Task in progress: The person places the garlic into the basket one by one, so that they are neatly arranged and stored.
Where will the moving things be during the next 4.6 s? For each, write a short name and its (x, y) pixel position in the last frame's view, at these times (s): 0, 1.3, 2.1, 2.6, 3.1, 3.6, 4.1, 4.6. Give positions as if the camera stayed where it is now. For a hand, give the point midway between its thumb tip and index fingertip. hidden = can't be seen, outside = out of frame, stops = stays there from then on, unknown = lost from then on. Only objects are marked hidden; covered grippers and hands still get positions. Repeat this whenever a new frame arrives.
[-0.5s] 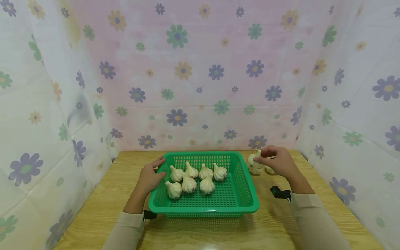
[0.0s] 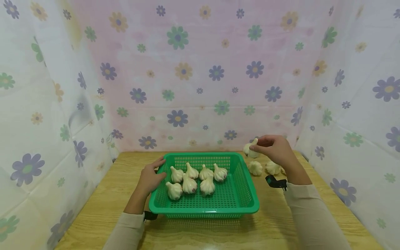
white garlic bulb: (252, 150) (228, 176) (230, 185) (223, 188) stops
right hand: (257, 145) (230, 169) (229, 175) (229, 175) (231, 173) (236, 167) (252, 157) (272, 151)

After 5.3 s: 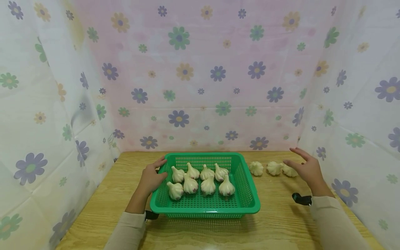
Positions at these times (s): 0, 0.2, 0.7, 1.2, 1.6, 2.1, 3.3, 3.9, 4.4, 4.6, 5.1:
white garlic bulb: (290, 170) (290, 170) (290, 170) (289, 169) (290, 168) (292, 162) (275, 151) (258, 153) (240, 157) (232, 159) (214, 170)
right hand: (292, 154) (293, 157) (292, 163) (292, 166) (295, 165) (295, 158) (278, 147) (261, 150) (242, 153) (234, 157) (216, 168)

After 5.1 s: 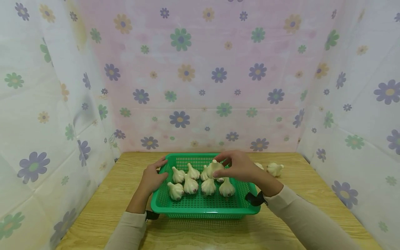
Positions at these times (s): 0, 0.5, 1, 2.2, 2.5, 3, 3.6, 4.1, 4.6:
white garlic bulb: (215, 170) (201, 181) (190, 193) (177, 201) (177, 202) (176, 201) (179, 202) stops
right hand: (217, 168) (204, 182) (193, 192) (180, 202) (179, 203) (181, 203) (183, 200) (190, 194) (205, 178)

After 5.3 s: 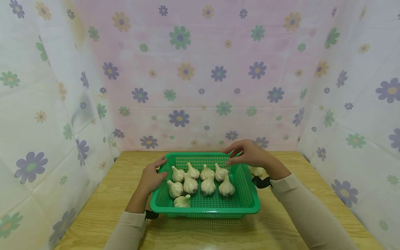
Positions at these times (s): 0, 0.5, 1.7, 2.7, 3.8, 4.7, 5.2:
white garlic bulb: (274, 169) (274, 169) (274, 169) (274, 168) (276, 160) (266, 145) (253, 142)
right hand: (229, 159) (253, 147) (285, 157) (277, 168) (280, 159) (273, 144) (257, 145)

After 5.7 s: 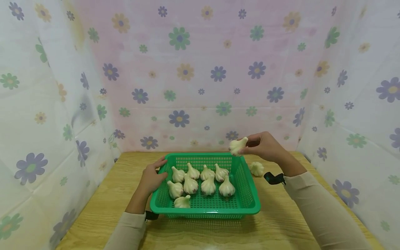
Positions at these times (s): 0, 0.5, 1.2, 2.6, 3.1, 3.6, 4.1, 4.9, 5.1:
white garlic bulb: (238, 147) (222, 162) (207, 183) (201, 199) (199, 201) (202, 201) stops
right hand: (243, 149) (228, 164) (212, 183) (204, 199) (202, 201) (202, 198) (207, 192) (230, 156) (239, 152)

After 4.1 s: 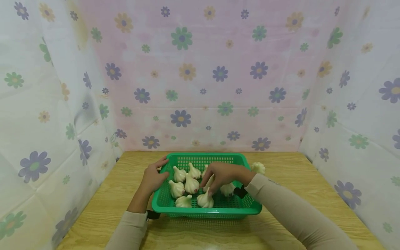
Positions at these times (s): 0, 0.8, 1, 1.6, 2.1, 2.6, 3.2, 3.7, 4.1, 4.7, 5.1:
white garlic bulb: (258, 168) (258, 168) (258, 168) (258, 168) (258, 168) (257, 168) (258, 169) (260, 170) (261, 169) (259, 163) (254, 156)
right hand: (208, 192) (232, 156) (241, 152) (263, 152) (265, 159) (261, 166) (261, 169) (266, 165) (267, 164) (265, 158) (261, 151)

